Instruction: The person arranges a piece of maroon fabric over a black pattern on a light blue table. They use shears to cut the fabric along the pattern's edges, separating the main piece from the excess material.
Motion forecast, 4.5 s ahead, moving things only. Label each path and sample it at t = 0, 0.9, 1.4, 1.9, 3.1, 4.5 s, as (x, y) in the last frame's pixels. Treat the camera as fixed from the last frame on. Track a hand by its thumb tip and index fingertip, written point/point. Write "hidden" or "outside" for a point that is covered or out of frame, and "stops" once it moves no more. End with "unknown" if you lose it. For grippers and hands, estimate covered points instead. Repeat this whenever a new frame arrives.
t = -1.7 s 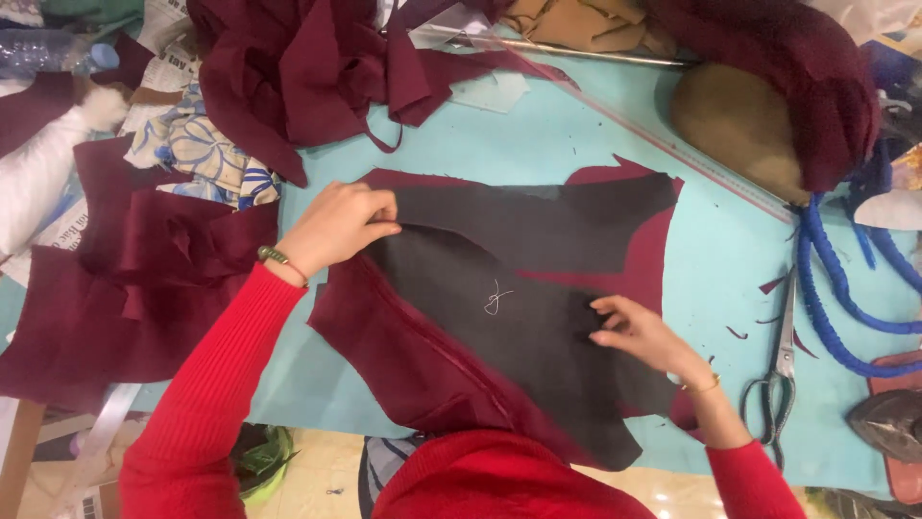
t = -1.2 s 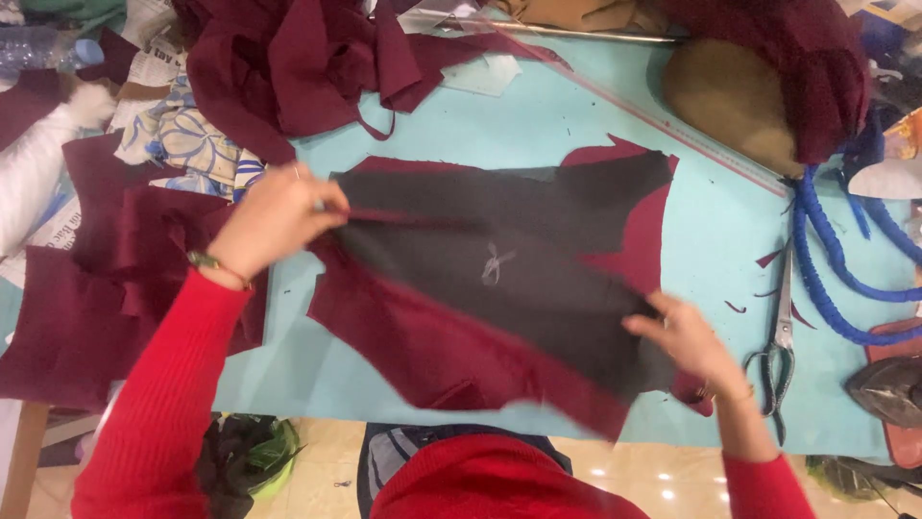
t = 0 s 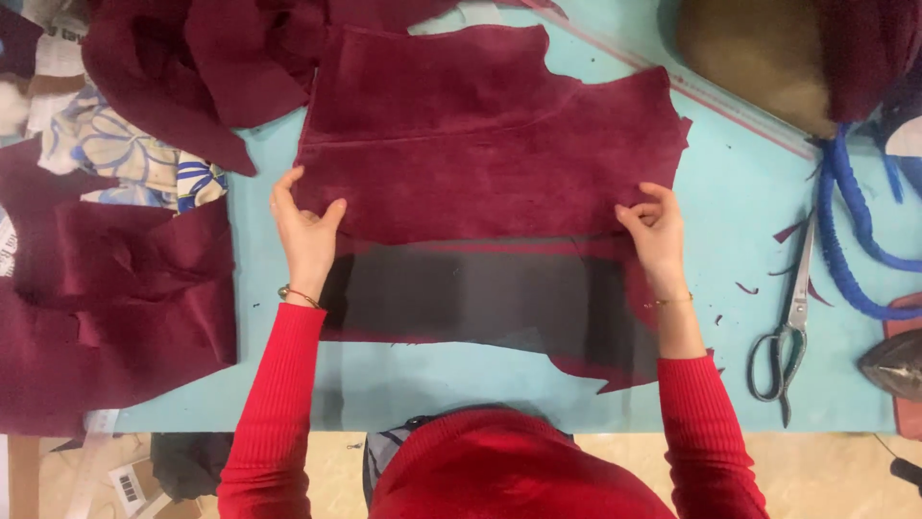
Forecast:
left hand: (338, 203)/(298, 171) (319, 196)/(272, 156) (322, 178)/(284, 142) (313, 170)/(289, 141) (350, 177)/(312, 151) (319, 147)/(305, 149)
right hand: (621, 210)/(642, 188) (683, 180)/(703, 159) (667, 125)/(682, 105) (665, 118)/(681, 93) (586, 161)/(616, 125) (663, 108)/(670, 106)

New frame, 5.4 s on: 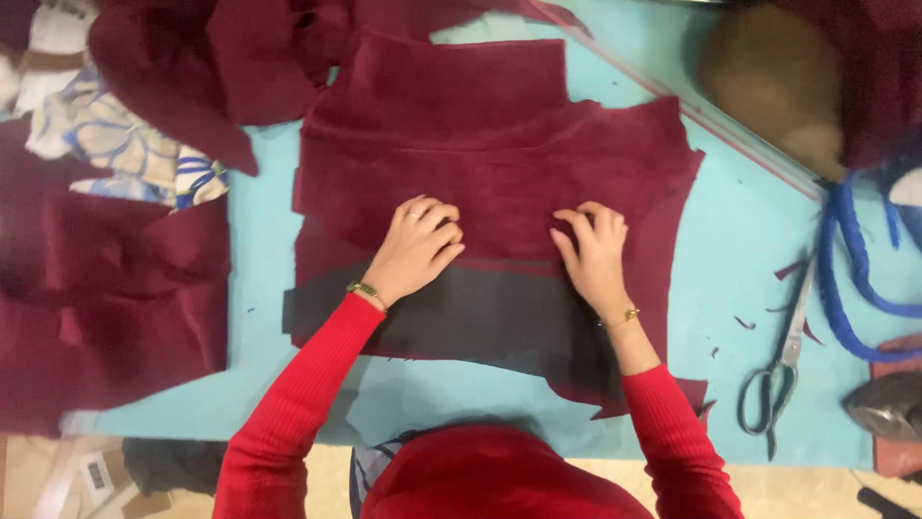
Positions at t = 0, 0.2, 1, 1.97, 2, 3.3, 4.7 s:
left hand: (463, 246)/(452, 242) (465, 250)/(453, 246) (500, 244)/(477, 246) (522, 246)/(532, 200) (522, 247)/(533, 201) (443, 240)/(422, 195) (412, 224)/(400, 199)
right hand: (554, 233)/(559, 214) (547, 247)/(553, 230) (617, 241)/(634, 231) (622, 252)/(637, 236) (622, 252)/(637, 237) (535, 215)/(546, 179) (598, 222)/(612, 189)

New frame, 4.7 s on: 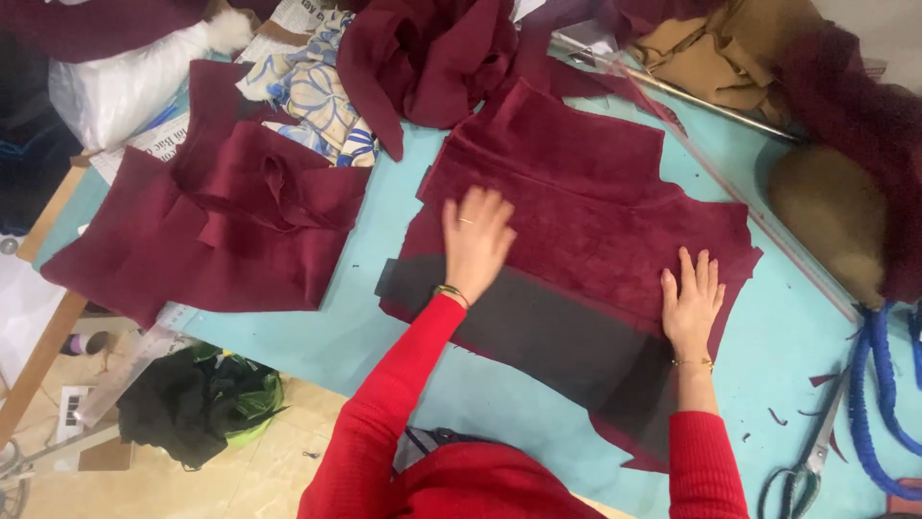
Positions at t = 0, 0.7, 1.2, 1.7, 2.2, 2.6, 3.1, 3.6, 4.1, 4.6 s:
maroon velvet garment panel with black backing: (583, 202) (583, 202) (579, 199) (583, 202) (560, 202) (576, 199) stops
left hand: (509, 227)/(506, 203) (444, 199)/(447, 194) (449, 174)/(436, 159) (447, 173)/(436, 154) (432, 163)/(419, 154) (430, 164)/(416, 154) (442, 166)/(427, 154) (446, 159)/(431, 148) (442, 156)/(430, 147) (441, 153)/(430, 146)
right hand: (665, 272)/(682, 248) (668, 270)/(685, 246) (667, 270)/(683, 245) (713, 277)/(739, 265) (765, 276)/(765, 263) (744, 262)/(759, 268) (730, 255)/(751, 252) (753, 239)/(759, 232) (746, 223)/(754, 233) (744, 220)/(753, 226)

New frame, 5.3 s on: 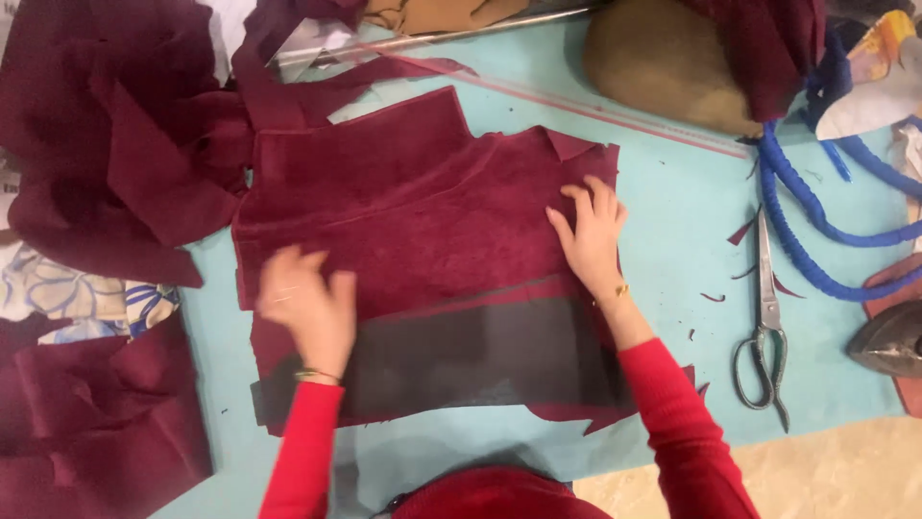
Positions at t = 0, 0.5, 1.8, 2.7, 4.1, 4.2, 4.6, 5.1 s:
left hand: (344, 274)/(318, 253) (412, 288)/(388, 250) (401, 256)/(379, 218) (267, 310)/(249, 316) (304, 323)/(252, 313) (303, 325)/(247, 315) (314, 354)/(247, 346) (449, 413)/(419, 368)
right hand: (549, 210)/(563, 190) (536, 207)/(551, 170) (522, 213)/(557, 185) (358, 268)/(334, 236) (261, 273)/(235, 251) (268, 273)/(240, 246) (468, 330)/(466, 298) (628, 434)/(648, 403)

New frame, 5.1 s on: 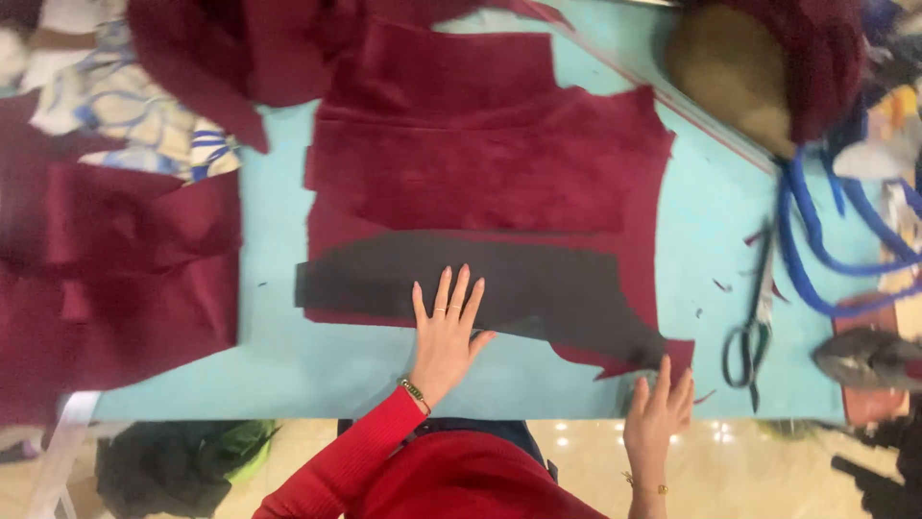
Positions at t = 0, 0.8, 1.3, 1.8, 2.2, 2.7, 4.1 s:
black-handled tailor's shears: (759, 314) (798, 317) (836, 314) (809, 249) (797, 200) (778, 192) (783, 256)
left hand: (495, 330)/(480, 280) (650, 241)/(640, 198) (667, 210)/(662, 169) (660, 170)/(665, 183) (664, 172)/(665, 172) (668, 169)/(668, 169) (681, 294)/(668, 257)
right hand: (644, 382)/(665, 359) (748, 353)/(776, 322) (782, 349)/(790, 326) (772, 274)/(752, 307) (765, 225)/(712, 225) (749, 218)/(706, 220) (815, 272)/(763, 264)

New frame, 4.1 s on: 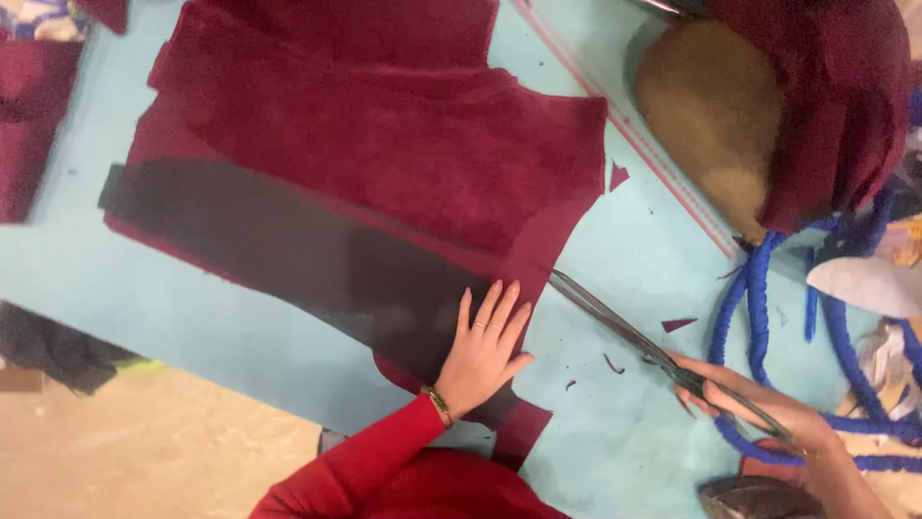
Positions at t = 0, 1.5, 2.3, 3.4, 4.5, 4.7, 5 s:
black-handled tailor's shears: (655, 355) (590, 288) (551, 278) (483, 273) (427, 258) (408, 251) (402, 249)
left hand: (533, 355)/(528, 306) (529, 354)/(522, 309) (524, 354)/(518, 312) (522, 369)/(516, 325) stops
right hand: (703, 390)/(665, 359) (626, 312)/(590, 283) (575, 294)/(555, 281) (504, 289)/(486, 294) (446, 274)/(442, 288) (420, 265)/(418, 278) (415, 265)/(420, 281)

